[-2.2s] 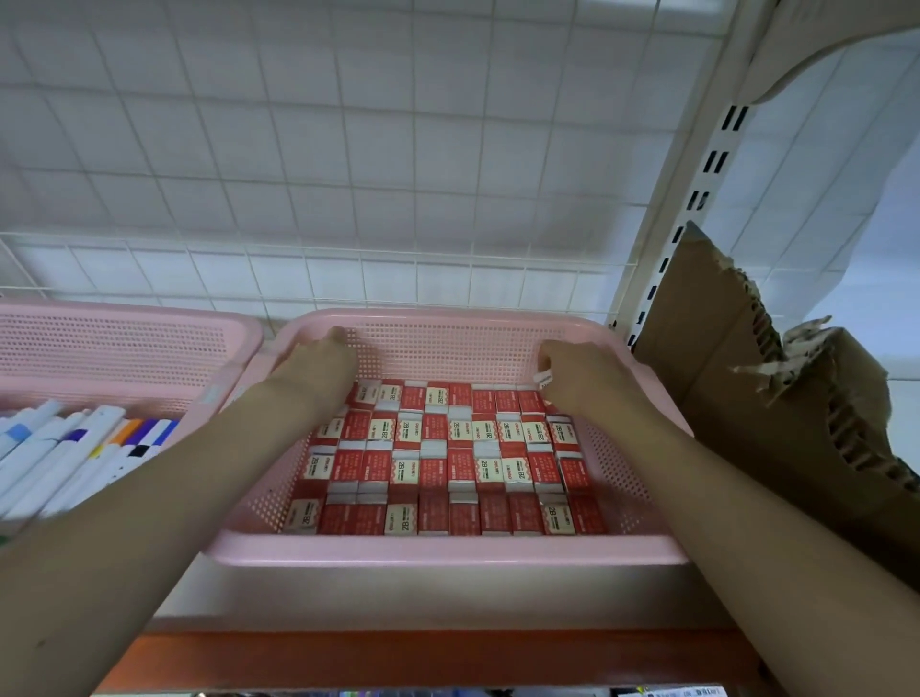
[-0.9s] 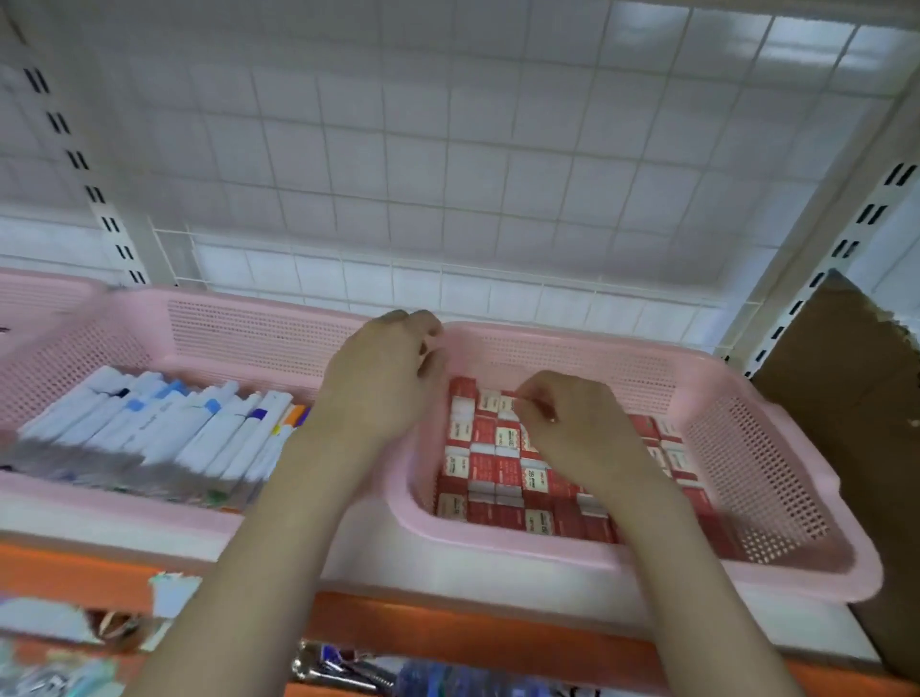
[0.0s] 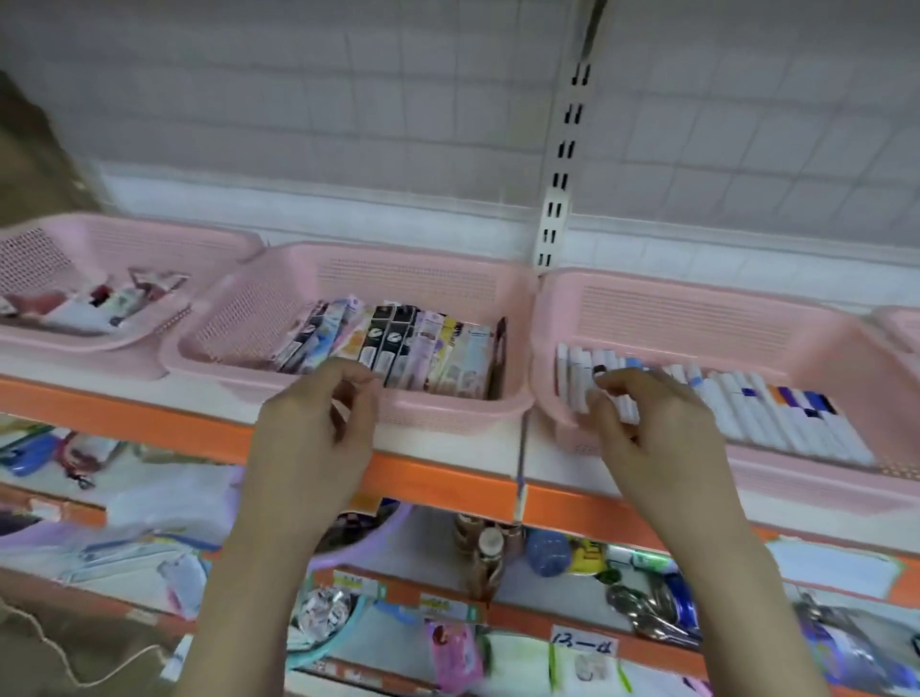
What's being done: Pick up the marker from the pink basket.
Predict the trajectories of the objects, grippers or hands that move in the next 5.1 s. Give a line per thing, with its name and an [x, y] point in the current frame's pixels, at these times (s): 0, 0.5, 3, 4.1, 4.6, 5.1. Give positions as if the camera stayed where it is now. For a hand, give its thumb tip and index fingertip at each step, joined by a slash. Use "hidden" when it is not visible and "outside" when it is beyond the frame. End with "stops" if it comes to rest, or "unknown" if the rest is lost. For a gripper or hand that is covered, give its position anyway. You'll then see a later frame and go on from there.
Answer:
red-capped and white marker bunch: hidden [80, 296] [80, 296] [55, 312] [55, 308] [64, 307]
left hand: [367, 388]/[375, 386] [126, 298]/[134, 302] [35, 340]/[74, 321] [78, 315]/[103, 288] [94, 307]/[108, 277] [69, 305]/[87, 277]
right hand: [597, 395]/[593, 381] [316, 294]/[322, 294] [101, 346]/[154, 339] [124, 322]/[111, 321] [108, 288]/[149, 308] [122, 305]/[120, 318]

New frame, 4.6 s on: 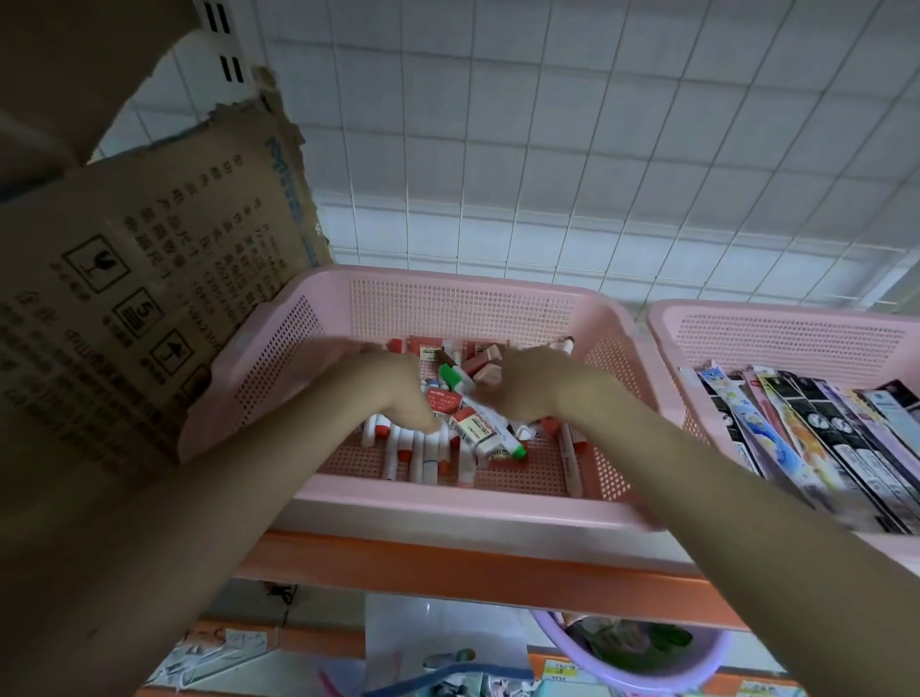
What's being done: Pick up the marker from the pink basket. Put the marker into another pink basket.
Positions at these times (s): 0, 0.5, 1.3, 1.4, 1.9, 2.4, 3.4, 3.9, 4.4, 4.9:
red-capped and white marker bunch: [378, 417] [384, 412] [376, 346] [384, 343] [395, 361] [538, 341] outside outside outside outside
green and brown marker bunch: [484, 412] [471, 404] [478, 389] [485, 387] [524, 363] [753, 418] outside outside outside outside
red and white eraser bunch: hidden hidden [374, 345] [377, 341] [379, 356] [513, 371] outside outside outside outside
red and white eraser: hidden hidden hidden hidden [528, 350] [802, 403] outside outside outside outside
left hand: [445, 414]/[408, 360] [399, 412]/[380, 361] [378, 374]/[378, 356] [387, 368]/[385, 354] [371, 385]/[376, 366] [566, 364]/[556, 360] outside outside outside outside
right hand: [471, 387]/[504, 405] [466, 405]/[475, 424] [482, 398]/[500, 373] [485, 393]/[508, 377] [513, 369]/[539, 372] [720, 407]/[759, 426] outside outside outside outside

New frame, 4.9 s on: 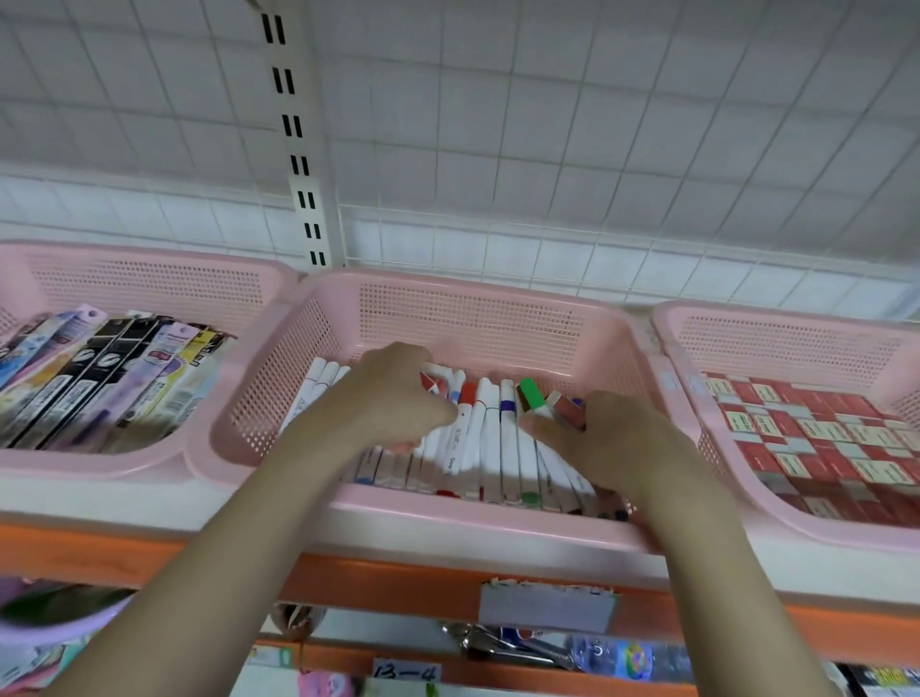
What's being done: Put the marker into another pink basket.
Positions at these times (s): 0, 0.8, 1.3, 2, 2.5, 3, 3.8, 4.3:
red and white eraser bunch: [433, 384] [457, 344] [439, 332] [398, 355] [382, 344] [717, 336] [776, 402] [737, 357]
red and white eraser: [566, 410] [552, 376] [565, 372] [584, 396] [535, 387] [818, 338] [833, 365] [840, 378]
left hand: [449, 407]/[441, 396] [453, 377]/[471, 347] [472, 358]/[461, 341] [439, 362]/[420, 355] [426, 334]/[405, 345] [786, 329]/[733, 363] [819, 418]/[765, 391] [771, 365]/[735, 337]
right hand: [520, 406]/[575, 446] [536, 376]/[558, 402] [545, 372]/[545, 354] [578, 392]/[599, 403] [540, 395]/[533, 371] [782, 320]/[795, 348] [892, 377]/[884, 382] [806, 376]/[841, 402]

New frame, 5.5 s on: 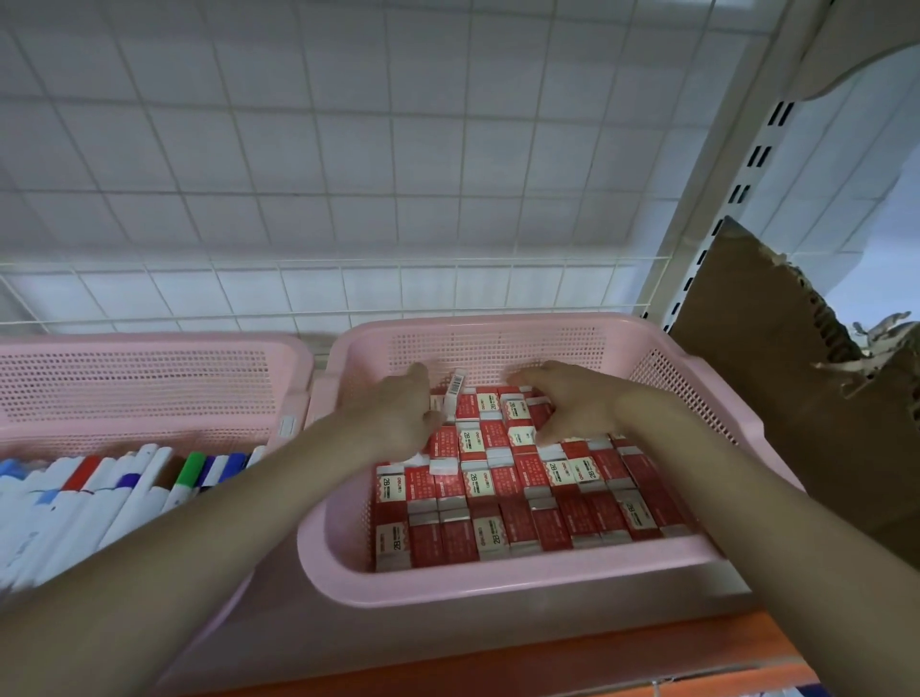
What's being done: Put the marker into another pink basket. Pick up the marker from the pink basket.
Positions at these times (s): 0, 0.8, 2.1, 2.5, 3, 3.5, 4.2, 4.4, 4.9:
left hand: [446, 406]/[428, 390] [445, 464]/[450, 433] [425, 402]/[416, 388] [410, 397]/[412, 401] [432, 380]/[431, 373] outside outside unknown
right hand: [533, 441]/[501, 376] [513, 436]/[499, 400] [506, 398]/[496, 384] [523, 386]/[507, 386] [469, 387]/[478, 391] outside outside outside outside

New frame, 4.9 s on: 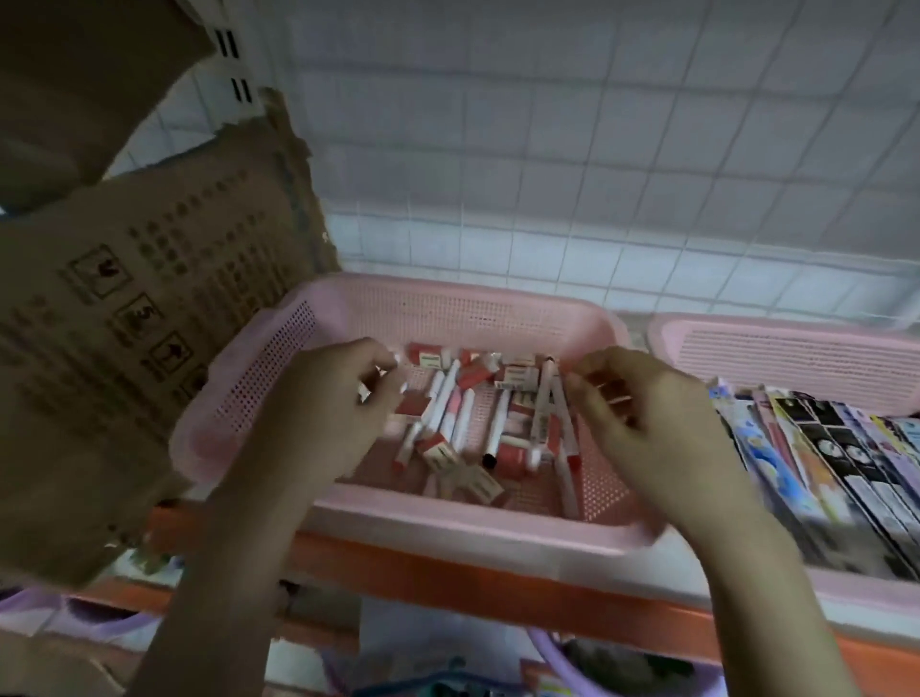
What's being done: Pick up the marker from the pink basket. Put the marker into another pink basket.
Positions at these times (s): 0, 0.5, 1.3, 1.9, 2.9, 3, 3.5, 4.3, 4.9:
white marker bunch with blue, black and orange tips: [377, 382] [377, 382] [377, 432] [378, 414] [388, 375] [399, 375] [399, 396] [686, 437] outside
white marker bunch with brown tip: [543, 410] [543, 410] [531, 407] [538, 409] [524, 391] [520, 385] [522, 415] outside outside
left hand: [404, 368]/[402, 367] [457, 417]/[466, 356] [451, 411]/[400, 335] [387, 424]/[358, 340] [386, 363]/[387, 334] [425, 375]/[399, 345] [417, 409]/[398, 391] [793, 388]/[746, 410] outside
right hand: [573, 377]/[568, 373] [542, 406]/[555, 377] [481, 449]/[513, 374] [492, 434]/[519, 371] [530, 406]/[544, 388] [534, 398]/[537, 408] [508, 436]/[537, 422] outside outside

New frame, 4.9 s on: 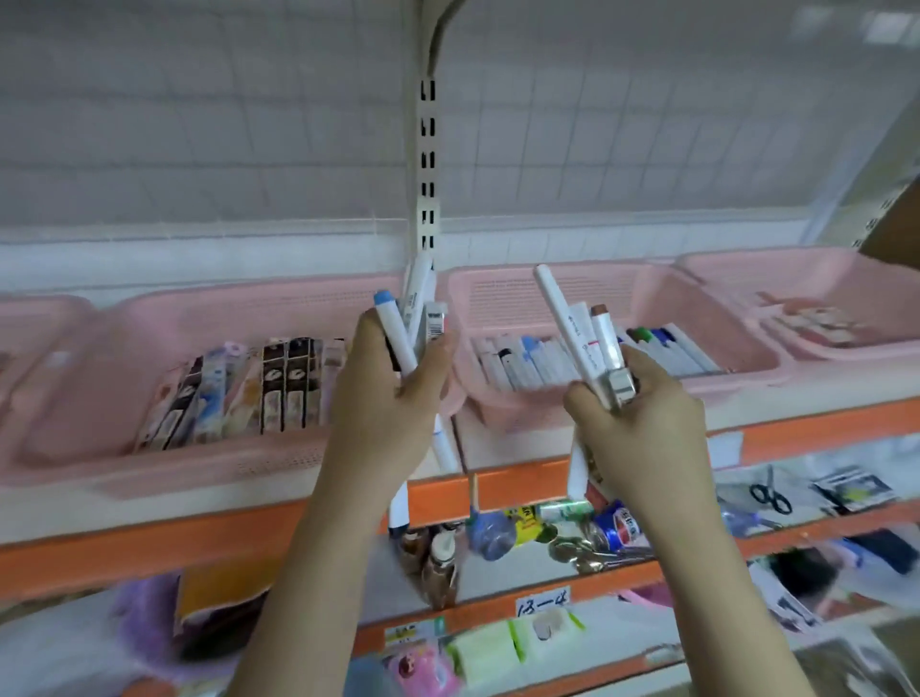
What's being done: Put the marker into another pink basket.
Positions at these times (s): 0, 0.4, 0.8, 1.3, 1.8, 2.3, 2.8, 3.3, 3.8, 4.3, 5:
white marker bunch with blue, black and orange tips: [411, 381] [591, 322] [692, 299] [697, 297] [692, 331] [680, 331] [686, 308] [768, 292] [698, 299] [669, 334] [659, 323]
white marker bunch with brown tip: [592, 366] [755, 294] [807, 247] [780, 237] [757, 242] [765, 245] [779, 246] [832, 257] [793, 247] [757, 243] [765, 244]
left hand: [447, 331]/[427, 336] [624, 285]/[606, 279] [711, 258]/[689, 257] [718, 273]/[693, 268] [714, 314]/[708, 310] [718, 319]/[686, 312] [732, 295]/[701, 307] [789, 277]/[779, 282] [698, 275]/[704, 274] [676, 289]/[663, 286] [684, 300]/[684, 288]
right hand: [568, 385]/[576, 372] [729, 311]/[744, 306] [790, 264]/[815, 265] [759, 255]/[793, 256] [744, 258]/[769, 259] [749, 262]/[776, 262] [764, 261]/[787, 261] [815, 270]/[842, 268] [781, 261]/[813, 260] [747, 257]/[777, 258] [754, 259]/[787, 257]

